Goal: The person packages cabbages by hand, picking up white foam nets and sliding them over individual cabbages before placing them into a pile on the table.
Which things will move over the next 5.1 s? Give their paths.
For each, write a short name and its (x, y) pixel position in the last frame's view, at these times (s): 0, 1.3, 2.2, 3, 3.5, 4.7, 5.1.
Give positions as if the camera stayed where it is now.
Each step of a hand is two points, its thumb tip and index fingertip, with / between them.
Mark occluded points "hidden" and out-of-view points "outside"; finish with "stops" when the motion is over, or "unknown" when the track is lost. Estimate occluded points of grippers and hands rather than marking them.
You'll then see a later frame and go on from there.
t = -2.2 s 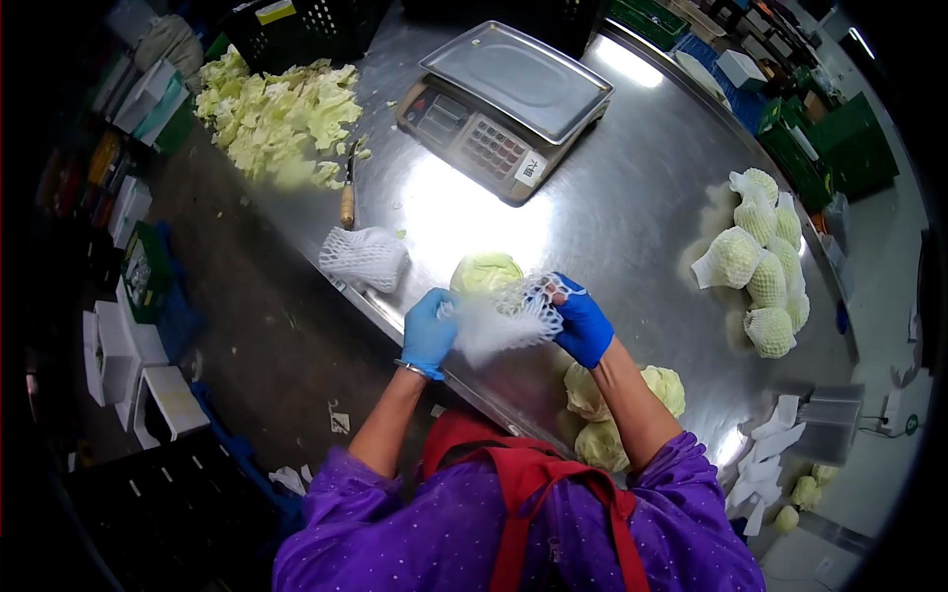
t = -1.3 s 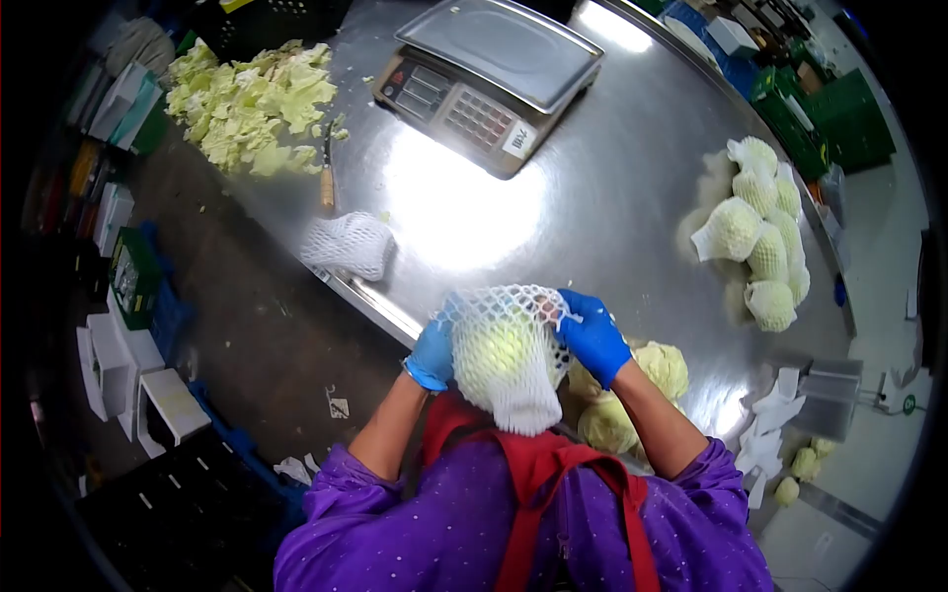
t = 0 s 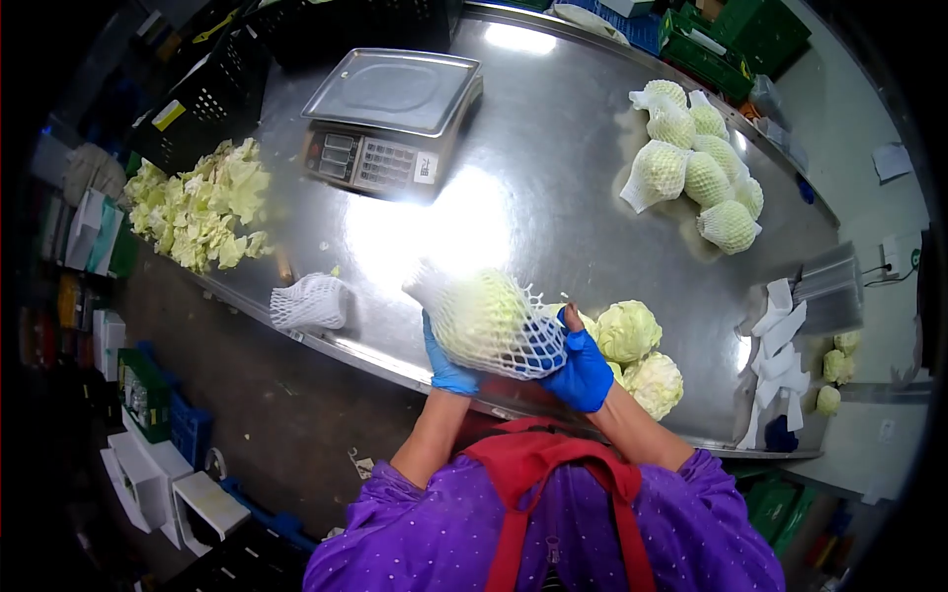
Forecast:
pale green cabbage: (483, 317) (509, 402) (639, 241) (711, 115) stops
white foam net: (489, 323) (510, 408) (639, 239) (713, 115) stops
pale green cabbage: (570, 321) (570, 321) (570, 321) (570, 321) (570, 322) (588, 254) (588, 254)
white foam net: hidden hidden (794, 318) (794, 318) (794, 328) (650, 375) (604, 349)
left hand: (426, 309)/(464, 287) (478, 351)/(512, 345) (636, 209)/(641, 210) (636, 231)/(637, 215) (592, 320)/(588, 289) (604, 324)/(601, 304) (584, 292)/(578, 291)
right hand: (559, 317)/(529, 317) (569, 353)/(544, 350) (707, 227)/(696, 215) (746, 272)/(749, 269) (769, 323)/(770, 324) (622, 323)/(622, 307) (638, 306)/(634, 298)

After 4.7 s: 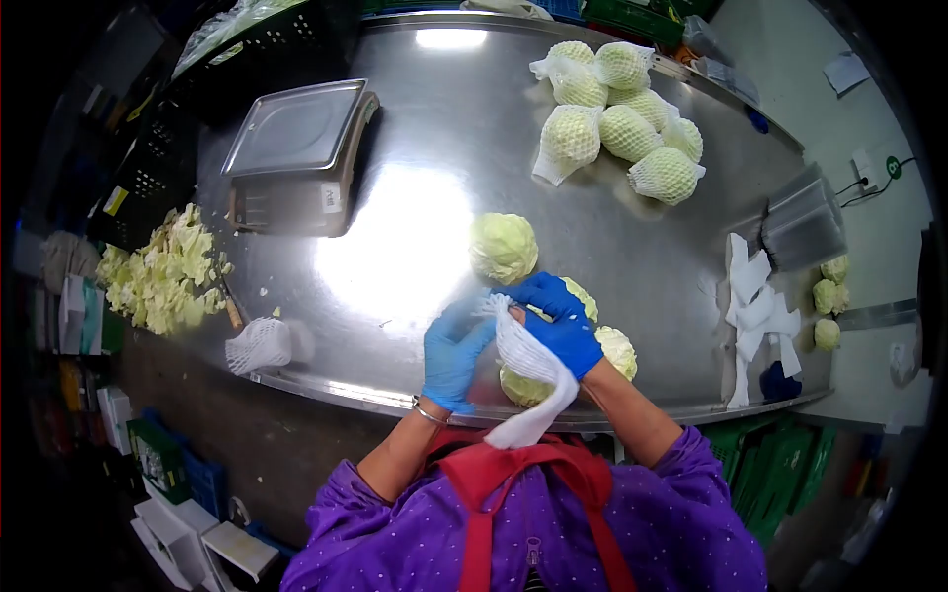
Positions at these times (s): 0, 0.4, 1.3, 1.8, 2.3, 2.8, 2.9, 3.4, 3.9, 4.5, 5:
pale green cabbage: (502, 247) (502, 247) (502, 247) (503, 243) (468, 325) (545, 409) (527, 420) (510, 378) (553, 372) (556, 378) (548, 372)
white foam net: (536, 370) (474, 351) (523, 251) (503, 244) (471, 318) (537, 389) (524, 401) (514, 366) (559, 364) (561, 374) (549, 376)
left hand: (490, 320)/(486, 299) (462, 291)/(457, 291) (478, 257)/(477, 258) (469, 227)/(464, 227) (418, 278)/(433, 270) (383, 304)/(405, 294) (406, 327)/(459, 317) (453, 287)/(528, 277) (507, 298)/(553, 234) (517, 313)/(556, 264) (496, 272)/(566, 281)
right hand: (513, 314)/(508, 298) (526, 292)/(524, 285) (557, 232)/(544, 229) (529, 220)/(531, 235) (503, 270)/(486, 278) (532, 304)/(505, 305) (553, 304)/(540, 296) (603, 366)/(577, 345) (574, 341)/(562, 327) (585, 333)/(572, 330) (603, 304)/(586, 313)

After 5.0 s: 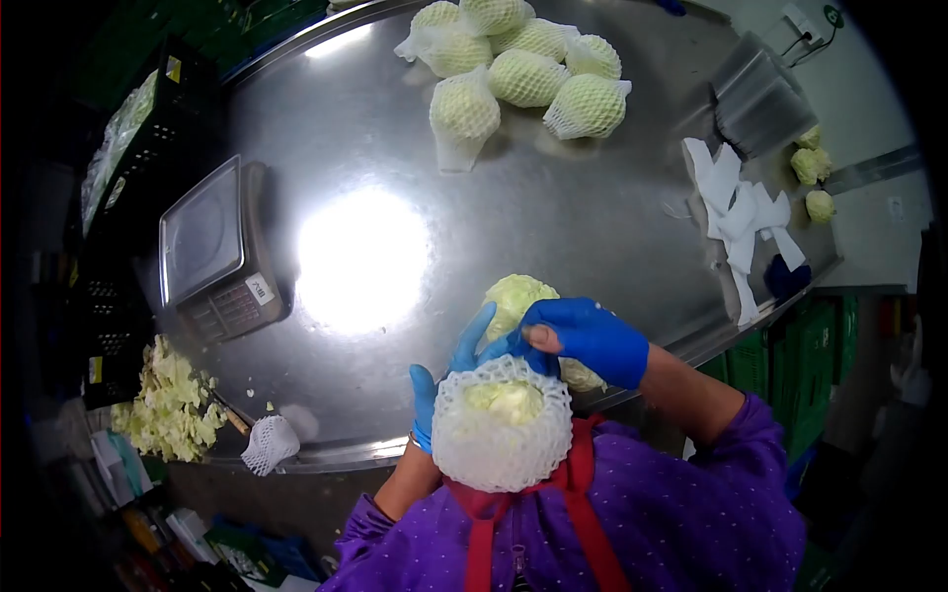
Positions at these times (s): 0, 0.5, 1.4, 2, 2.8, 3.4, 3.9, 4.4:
pale green cabbage: (502, 423) (503, 429) (562, 40) stops
white foam net: (502, 432) (496, 438) (562, 40) stops
white foam net: hidden hidden hidden hidden (730, 265) (723, 360) (544, 366) (337, 425)
white foam net: hidden hidden hidden (714, 170) (661, 200) (653, 198) stops
left hand: (399, 360)/(494, 309) (429, 354)/(515, 344) (572, 26)/(538, 27) (508, 283)/(504, 250) (743, 304)/(745, 252) (684, 262)/(687, 237) (494, 295)/(494, 280) (280, 349)/(267, 339)
right hand: (529, 351)/(517, 358) (537, 324)/(518, 328) (586, 29)/(596, 45) (713, 195)/(716, 191) (741, 237)/(741, 265) (673, 260)/(671, 243) (516, 274)/(521, 261) (523, 376)/(515, 369)

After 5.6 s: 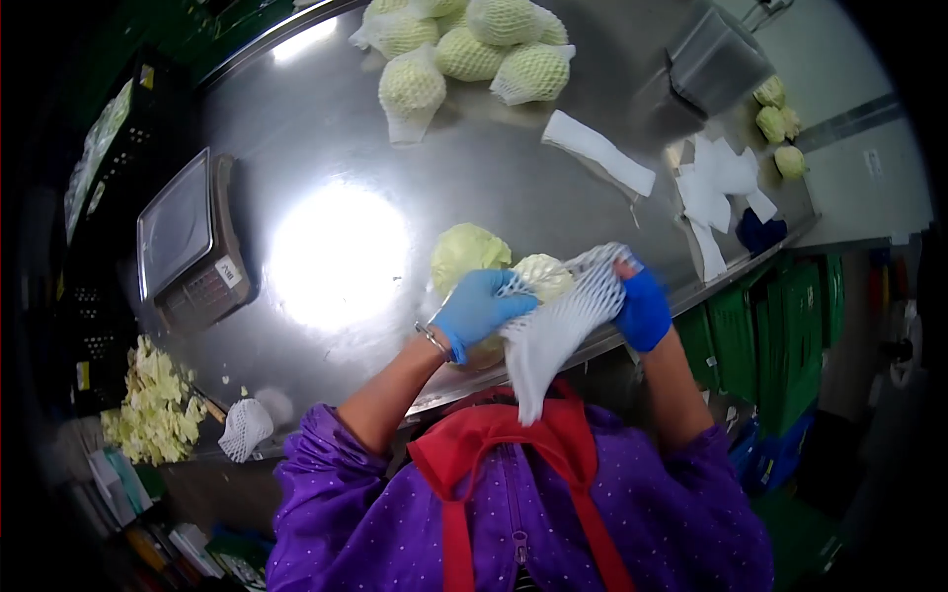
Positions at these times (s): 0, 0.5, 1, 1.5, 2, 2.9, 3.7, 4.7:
whitish cabbage: (541, 281) (541, 281) (543, 302) (548, 363) (532, 387) (504, 267) (450, 182) (430, 11)
white foam net: (555, 323) (556, 327) (546, 304) (553, 369) (551, 369) (502, 275) (449, 188) (430, 8)
white foam net: (598, 152) (598, 152) (598, 152) (598, 152) (598, 152) (598, 152) (598, 152) (571, 137)
left hand: (525, 287)/(522, 276) (516, 309)/(514, 294) (539, 266)/(521, 270) (527, 301)/(547, 300) (502, 299)/(532, 297) (417, 237)/(466, 216) (354, 183)/(427, 164) (416, 20)/(395, 9)
right hand: (605, 264)/(581, 250) (605, 314)/(594, 300) (581, 287)/(569, 297) (608, 328)/(599, 318) (624, 305)/(589, 299) (543, 320)/(504, 305) (536, 133)/(502, 107) (583, 135)/(589, 140)

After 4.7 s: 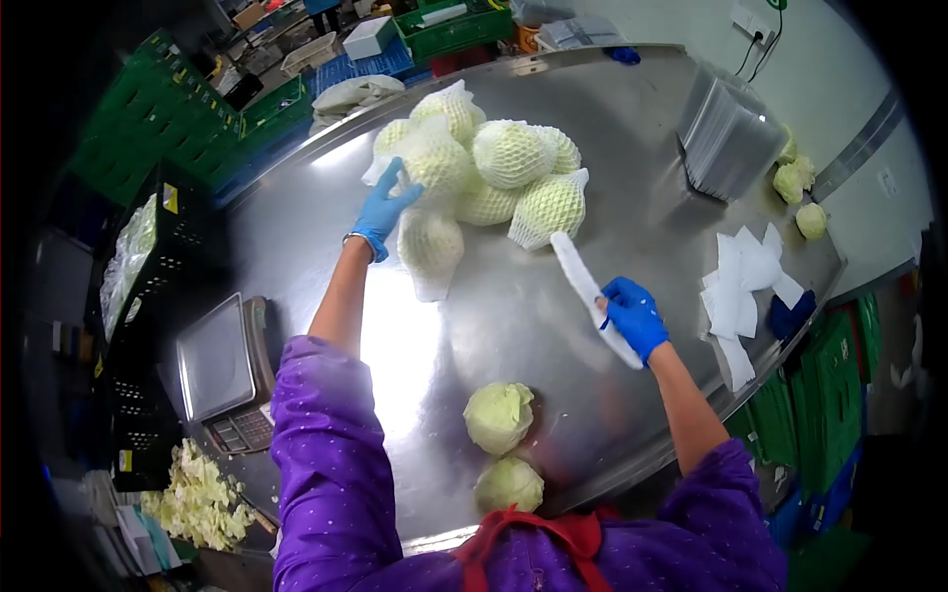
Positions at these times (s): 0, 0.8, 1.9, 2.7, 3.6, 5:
pale green cabbage: (498, 417) (498, 417) (498, 417) (498, 406) (461, 533) (534, 541)
white foam net: (591, 295) (516, 504) (476, 486) (502, 404) (475, 520) (520, 536)
left hand: (420, 185)/(398, 164) (440, 435)/(457, 398) (399, 438)/(413, 437) (455, 407)/(454, 394) (407, 492)/(429, 484) (449, 472)/(460, 446)
right hand: (601, 300)/(608, 301) (478, 437)/(470, 429) (475, 465)/(476, 463) (537, 377)/(534, 375) (498, 480)/(480, 479) (489, 484)/(455, 489)

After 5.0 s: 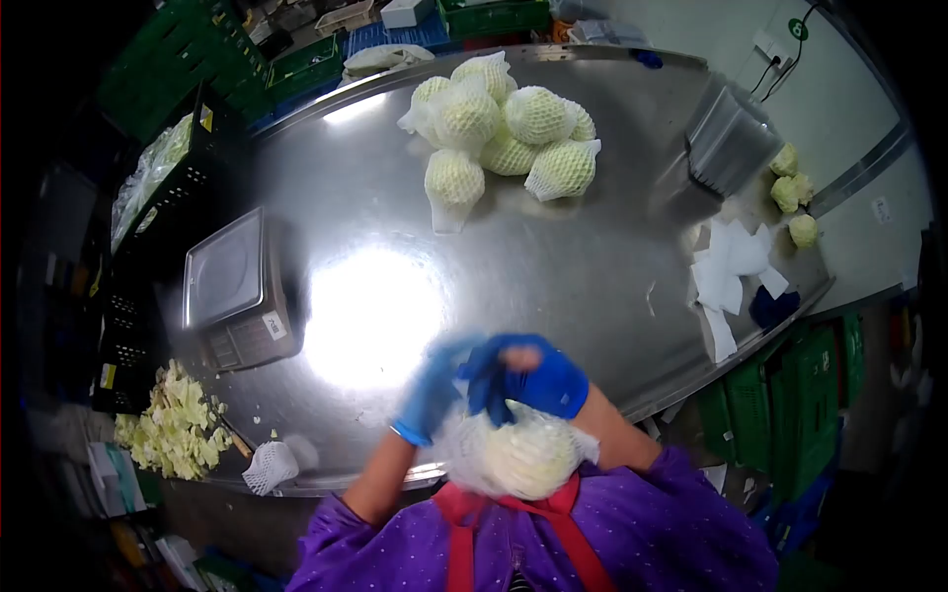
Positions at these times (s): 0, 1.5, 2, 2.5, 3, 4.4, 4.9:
pale green cabbage: (526, 451) (406, 145) stops
white foam net: (511, 448) (406, 148) stops
pale green cabbage: (498, 414) (498, 414) (500, 406) (496, 287) stops
white foam net: hidden (721, 289) (770, 247) (572, 313) (494, 355) (525, 336) (500, 285)
left hand: (455, 359)/(467, 340) (373, 192)/(373, 186) (500, 411)/(487, 372) (489, 283)/(458, 259) (485, 360)/(487, 348) (482, 314)/(479, 305) (454, 274)/(460, 280)
right hand: (502, 345)/(467, 354) (708, 300)/(723, 290) (767, 289)/(763, 287) (607, 364)/(608, 361) (531, 319)/(532, 291) (541, 285)/(530, 286) (544, 254)/(536, 258)

